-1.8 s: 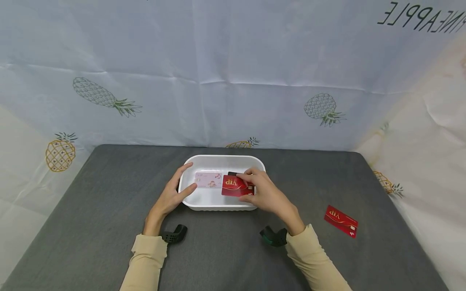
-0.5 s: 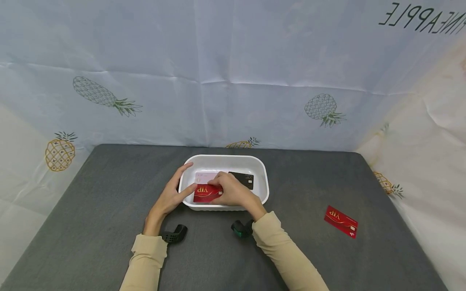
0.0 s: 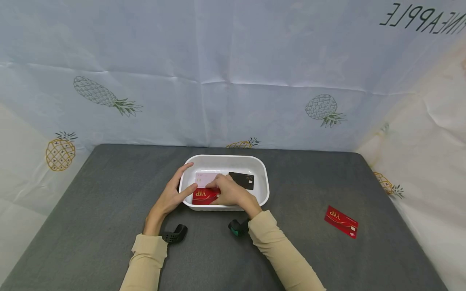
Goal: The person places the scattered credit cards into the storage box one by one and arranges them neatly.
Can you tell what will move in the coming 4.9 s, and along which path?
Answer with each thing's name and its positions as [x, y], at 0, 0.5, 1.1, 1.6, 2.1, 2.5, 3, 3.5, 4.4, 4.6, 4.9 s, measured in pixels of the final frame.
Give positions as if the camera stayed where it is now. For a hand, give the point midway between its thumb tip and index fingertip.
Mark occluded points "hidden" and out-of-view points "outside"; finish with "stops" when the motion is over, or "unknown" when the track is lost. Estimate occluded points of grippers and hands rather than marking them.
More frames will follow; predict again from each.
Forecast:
right hand: [206, 199] [205, 199] [202, 197] [206, 194] [217, 190] [230, 186] [245, 184] [260, 183] [306, 199] [315, 202] [326, 208]

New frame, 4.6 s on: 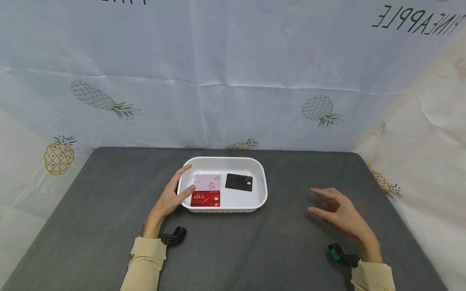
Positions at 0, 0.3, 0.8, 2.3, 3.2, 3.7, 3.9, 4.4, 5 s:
red VIP card: [340, 222] [340, 222] [340, 222] [340, 219] [339, 219] [335, 214] [330, 211] [317, 202] [298, 193]
right hand: [313, 202] [323, 208] [340, 219] [343, 224] [341, 224] [337, 218] [332, 216] [318, 207] [300, 197]

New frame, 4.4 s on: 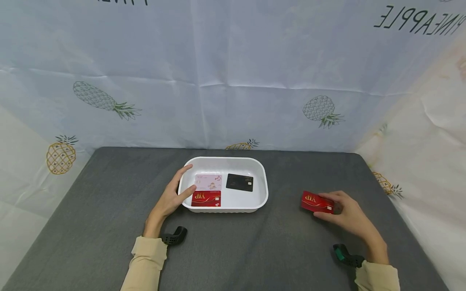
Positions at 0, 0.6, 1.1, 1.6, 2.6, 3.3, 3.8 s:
red VIP card: [317, 203] [299, 194] [279, 187] [267, 186] [246, 190] [238, 195] [240, 199]
right hand: [319, 208] [301, 198] [281, 191] [268, 190] [246, 193] [237, 198] [239, 202]

